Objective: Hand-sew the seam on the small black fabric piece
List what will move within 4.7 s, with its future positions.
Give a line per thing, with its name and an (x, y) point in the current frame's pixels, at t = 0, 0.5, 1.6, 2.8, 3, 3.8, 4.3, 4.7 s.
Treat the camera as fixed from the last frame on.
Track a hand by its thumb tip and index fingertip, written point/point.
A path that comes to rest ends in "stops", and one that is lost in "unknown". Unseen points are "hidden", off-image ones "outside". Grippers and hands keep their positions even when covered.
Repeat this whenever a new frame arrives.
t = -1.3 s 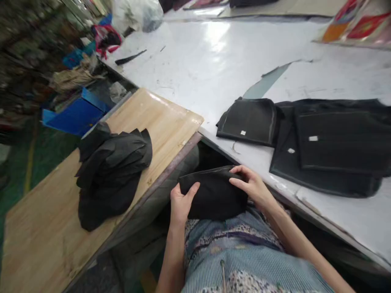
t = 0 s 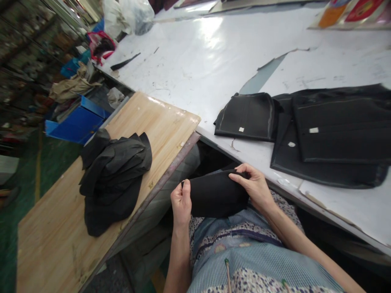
small black fabric piece: (216, 195) (218, 195) (229, 198) (227, 200) (226, 200) (223, 202) (221, 203) (229, 203)
left hand: (187, 180)/(192, 190) (186, 182)/(189, 179) (224, 181)/(223, 187) (227, 184)/(222, 188) (225, 185)/(221, 188) (227, 187)/(222, 191) (227, 187)/(223, 191) (230, 189)/(225, 192)
right hand: (229, 175)/(238, 175) (231, 173)/(238, 176) (232, 184)/(239, 183) (233, 181)/(233, 192) (232, 183)/(234, 194) (228, 197)/(231, 197) (228, 201)/(230, 202) (227, 189)/(233, 186)

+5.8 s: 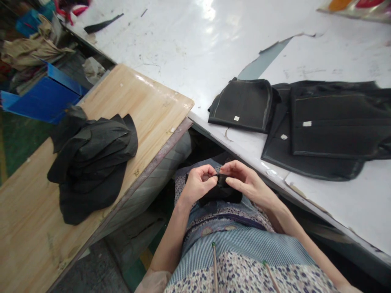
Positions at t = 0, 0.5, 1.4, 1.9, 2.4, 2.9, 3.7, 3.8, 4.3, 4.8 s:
small black fabric piece: (220, 190) (216, 190) (209, 184) (207, 182) (201, 182) (200, 181) (201, 180) (200, 180) (208, 181) (209, 181)
left hand: (219, 178)/(215, 181) (216, 175)/(214, 182) (203, 180)/(198, 181) (195, 177)/(191, 180) (190, 176)/(186, 181) (182, 176)/(178, 182) (182, 177)/(177, 184) (181, 177)/(176, 184) (201, 182)/(203, 177) (205, 171)/(204, 180)
right hand: (225, 179)/(221, 172) (224, 179)/(226, 184) (217, 182)/(225, 183) (221, 175)/(227, 181) (215, 174)/(221, 178) (220, 170)/(222, 174) (220, 169)/(228, 175) (219, 170)/(228, 176) (211, 177)/(221, 180) (214, 181)/(220, 181)

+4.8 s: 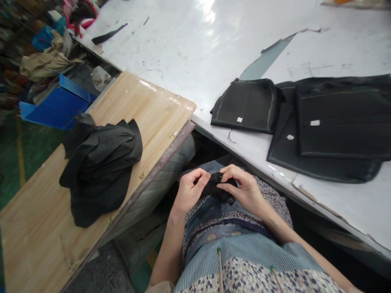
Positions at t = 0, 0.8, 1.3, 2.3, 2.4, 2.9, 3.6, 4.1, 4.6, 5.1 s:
small black fabric piece: (213, 185) (218, 185) (222, 188) (224, 190) (224, 190) (222, 188) (222, 188) (219, 191) (218, 190) (211, 191)
left hand: (209, 174)/(208, 183) (218, 179)/(214, 180) (223, 181)/(218, 183) (221, 184)/(219, 186) (221, 183)/(218, 185) (221, 183)/(217, 184) (222, 186)/(215, 192) (220, 185)/(208, 193) (215, 187)/(207, 194) (208, 183)/(206, 191)
right hand: (218, 184)/(224, 185) (218, 185)/(222, 184) (221, 179)/(223, 175) (223, 182)/(222, 178) (224, 179)/(223, 177) (224, 184)/(226, 185) (223, 179)/(225, 183) (219, 180)/(221, 185) (219, 186)/(223, 186) (214, 185)/(221, 187)

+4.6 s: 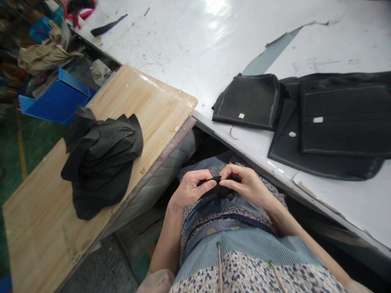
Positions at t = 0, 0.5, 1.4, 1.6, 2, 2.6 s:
small black fabric piece: (218, 186) (212, 186) (203, 182) (203, 183) (205, 182) (200, 184)
left hand: (216, 182)/(207, 189) (208, 178)/(207, 187) (194, 172)/(190, 182) (194, 171)/(190, 182) (200, 171)/(197, 179) (185, 170)/(182, 180)
right hand: (219, 181)/(223, 182) (214, 180)/(221, 182) (213, 177)/(219, 179) (213, 173)/(222, 176) (212, 171)/(221, 176) (219, 172)/(225, 173)

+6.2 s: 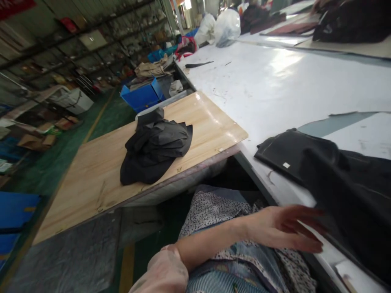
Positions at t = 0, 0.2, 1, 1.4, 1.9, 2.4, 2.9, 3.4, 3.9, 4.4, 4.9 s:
small black fabric piece with white sticker: hidden (287, 202) (237, 198) (242, 206) (249, 205) (244, 205) (244, 212) (242, 205) (245, 205) (247, 206) (247, 209)
left hand: (324, 258)/(331, 218) (267, 211)/(286, 202) (220, 204)/(220, 195) (220, 203)/(220, 195) unknown

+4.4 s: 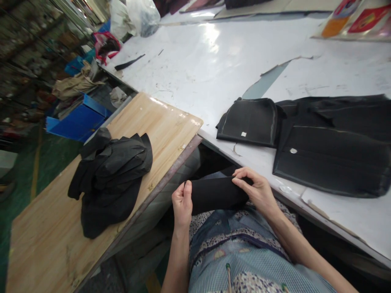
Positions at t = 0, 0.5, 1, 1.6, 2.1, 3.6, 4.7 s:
small black fabric piece with white sticker: (217, 195) (218, 197) (219, 196) (224, 194) (226, 201) stops
left hand: (189, 182)/(191, 195) (191, 183)/(194, 191) (191, 183)/(195, 185) (212, 187)/(209, 186) (215, 188)/(214, 197) (214, 190)/(213, 200) (213, 192)/(211, 203)
right hand: (233, 178)/(236, 181) (234, 177)/(240, 181) (235, 178)/(241, 181) (230, 183)/(237, 185) (235, 188)/(242, 188) (236, 181)/(245, 183) (236, 182)/(245, 186)

